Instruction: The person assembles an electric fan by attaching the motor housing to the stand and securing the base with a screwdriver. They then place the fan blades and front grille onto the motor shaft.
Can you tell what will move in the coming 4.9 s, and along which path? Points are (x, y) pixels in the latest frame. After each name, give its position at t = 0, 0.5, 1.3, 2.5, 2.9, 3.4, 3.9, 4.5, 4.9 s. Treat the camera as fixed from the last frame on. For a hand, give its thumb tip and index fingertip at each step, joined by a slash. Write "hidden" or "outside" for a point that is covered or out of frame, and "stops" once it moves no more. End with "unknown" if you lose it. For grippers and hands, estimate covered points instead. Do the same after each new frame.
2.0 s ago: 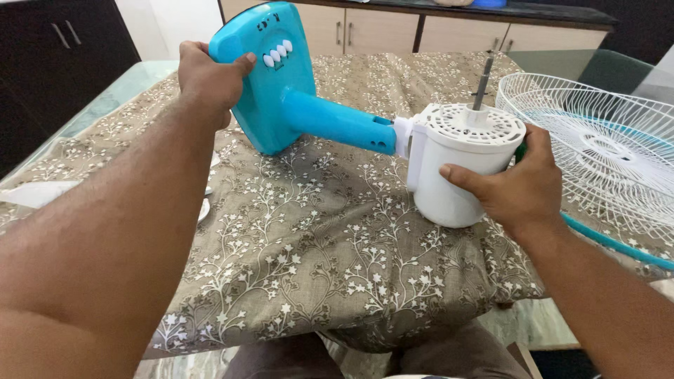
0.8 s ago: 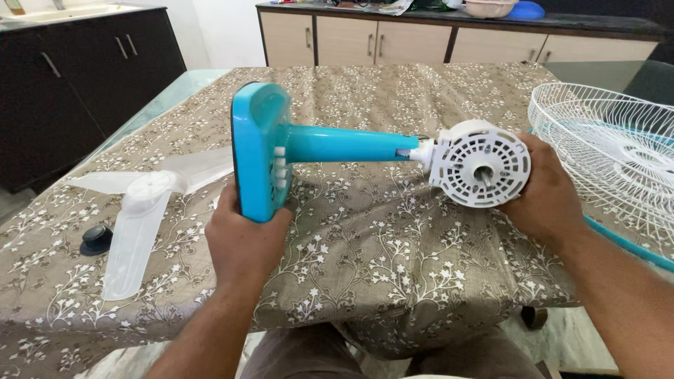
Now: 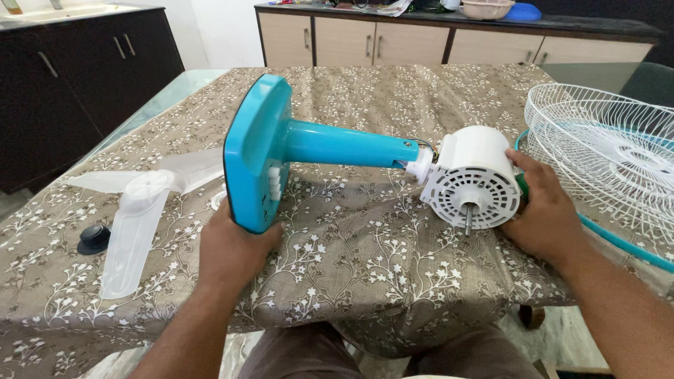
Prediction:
teal fan stand with white motor housing: (342, 146) (345, 140) (338, 129) (349, 133) (354, 163) (353, 165) (354, 157) (360, 162) (330, 155)
green screwdriver: (522, 186) (515, 165) (505, 135) hidden (527, 155) hidden hidden (528, 137) (487, 126)
left hand: (283, 230)/(254, 205) (278, 215)/(257, 201) (280, 105)/(250, 124) (286, 138)/(247, 115) (292, 142)/(260, 130) (299, 128)/(268, 117) (295, 152)/(261, 144) (344, 160)/(318, 124) (420, 181)/(409, 138)
right hand: (487, 221)/(511, 154) (491, 210)/(497, 145) (483, 140)/(483, 122) (459, 175)/(506, 129) (475, 187)/(523, 147) (481, 170)/(506, 162) (480, 162)/(494, 174) (513, 139)/(532, 154) (485, 104)/(490, 90)

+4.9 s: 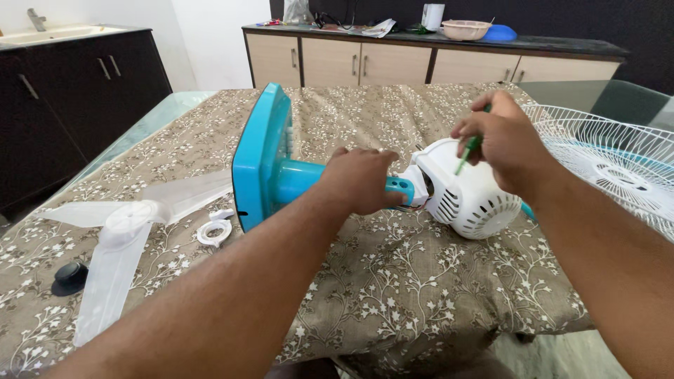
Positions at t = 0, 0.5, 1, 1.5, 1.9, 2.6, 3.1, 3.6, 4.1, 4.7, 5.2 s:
green screwdriver: (470, 147) (425, 138) (417, 145) (414, 143) (413, 144) (408, 158) (405, 162) (406, 161) (406, 160) (401, 154) (404, 153)
left hand: (405, 204)/(393, 159) (412, 211)/(395, 176) (412, 211)/(395, 177) (411, 213)/(394, 177) (396, 123)/(405, 108) (431, 129)/(433, 116) (428, 137)/(418, 125) (430, 143)/(414, 131) (433, 145)/(414, 132) (409, 124)/(425, 105) (427, 134)/(404, 129)
right hand: (467, 126)/(470, 112) (421, 127)/(420, 112) (410, 144)/(413, 130) (409, 147)/(411, 131) (406, 154)/(406, 145) (412, 157)/(404, 148) (406, 157)/(395, 139) (408, 157)/(391, 136) (408, 157)/(407, 153) (407, 152)/(396, 142) (404, 153)/(408, 139)

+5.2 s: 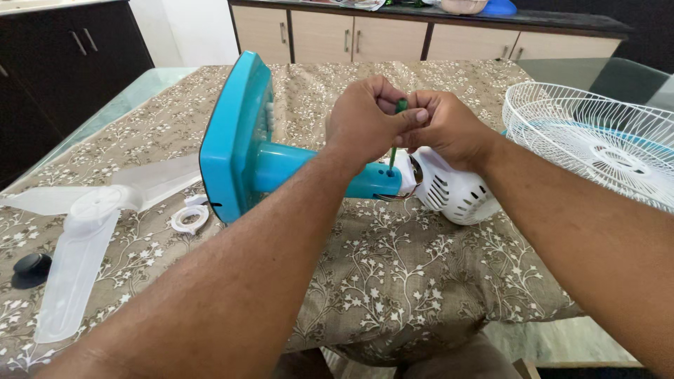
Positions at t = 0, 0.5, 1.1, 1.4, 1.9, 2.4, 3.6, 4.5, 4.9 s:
teal fan stand with white motor housing: (303, 161) (303, 161) (303, 161) (303, 161) (303, 161) (303, 161) (318, 178) stops
green screwdriver: (396, 139) (394, 136) (399, 133) (399, 147) (399, 128) (405, 135) (410, 135) stops
left hand: (421, 119)/(396, 112) (400, 107)/(417, 92) (406, 98)/(417, 88) (415, 116)/(402, 109) (397, 165)/(390, 162) (396, 170)/(395, 161) (383, 195)/(396, 195) (380, 191)/(394, 193) (379, 190)/(395, 192)
right hand: (395, 139)/(401, 124) (398, 138)/(387, 130) (401, 137)/(392, 131) (402, 136)/(386, 110) (401, 129)/(394, 101) (413, 111)/(410, 91) (422, 112)/(424, 100) (425, 107)/(422, 94) (428, 109)/(427, 95)

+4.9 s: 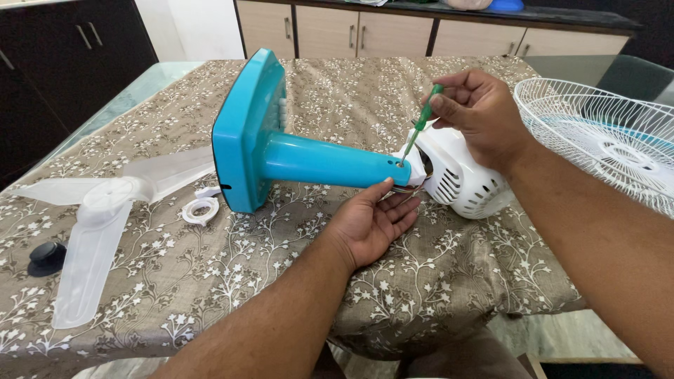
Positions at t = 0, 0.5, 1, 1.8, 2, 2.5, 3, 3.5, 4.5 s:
green screwdriver: (420, 123) (419, 125) (424, 125) (416, 127) (415, 125) (415, 121) (416, 121) (473, 64) (435, 150)
right hand: (437, 100)/(436, 88) (434, 109)/(429, 87) (436, 102)/(436, 89) (424, 112)/(421, 91) (414, 107)/(416, 91) (419, 100)/(415, 78) (425, 97)/(419, 80) (461, 62)/(447, 50) (414, 172)/(407, 163)

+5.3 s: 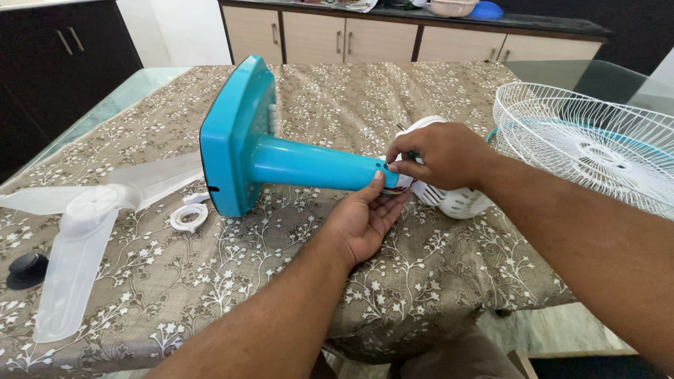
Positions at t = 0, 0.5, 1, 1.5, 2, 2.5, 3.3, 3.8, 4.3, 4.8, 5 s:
teal fan stand with white motor housing: (318, 167) (316, 169) (315, 172) (315, 172) (315, 172) (315, 172) (318, 170) (319, 165) (326, 152) (337, 152) (333, 153)
green screwdriver: (413, 157) (390, 176) (361, 200) (338, 234) (344, 241) (345, 241) (491, 192) hidden hidden hidden hidden
long metal bolt: (389, 166) (399, 147) (332, 213) (269, 220) (210, 227) (155, 234) (157, 245) stops
left hand: (378, 175)/(393, 180) (384, 178)/(392, 185) (344, 190)/(356, 201) (279, 215)/(293, 235) (164, 241)/(153, 219) (176, 231)/(155, 216) (257, 188)/(222, 165) (261, 199)/(226, 175) (272, 212)/(233, 170) (294, 222)/(258, 180) (294, 219)/(255, 181)
right hand: (395, 170)/(394, 161) (410, 135)/(415, 128) (339, 203)/(342, 194) (313, 244)/(315, 230) (325, 248)/(329, 238) (325, 247)/(330, 237) (443, 188)/(498, 150) (434, 201)/(496, 147) (432, 164)/(474, 112) (431, 163)/(472, 112) (446, 183)/(476, 154)

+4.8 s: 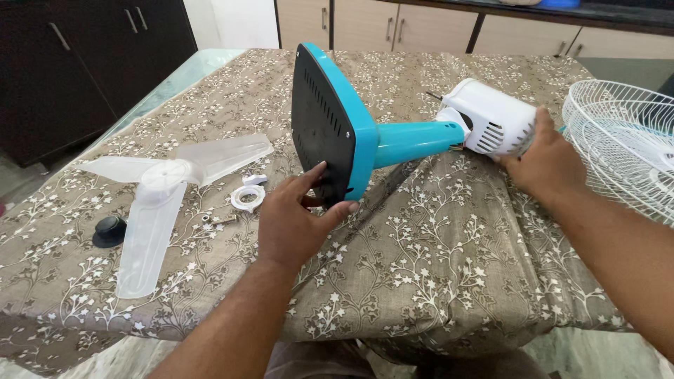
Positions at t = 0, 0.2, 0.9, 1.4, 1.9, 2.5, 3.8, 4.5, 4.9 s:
teal fan stand with white motor housing: (402, 142) (407, 142) (410, 144) (424, 147) (471, 158) (471, 154) (403, 123) (417, 130) (412, 136)
green screwdriver: hidden hidden hidden (511, 202) (513, 201) (494, 193) hidden (493, 190) (468, 204)
left hand: (356, 210)/(321, 165) (357, 206)/(319, 165) (359, 211)/(308, 160) (385, 200)/(316, 162) (379, 172)/(316, 139) (376, 206)/(312, 136) (382, 195)/(280, 144) (376, 194)/(287, 140) (375, 192)/(290, 141)
right hand: (495, 160)/(550, 108) (510, 183)/(547, 154) (572, 194)/(625, 182) (496, 201)/(509, 201) (495, 199)/(509, 200) (488, 125)/(475, 155) (405, 97)/(397, 105) (476, 137)/(453, 167) (436, 212)/(442, 211)

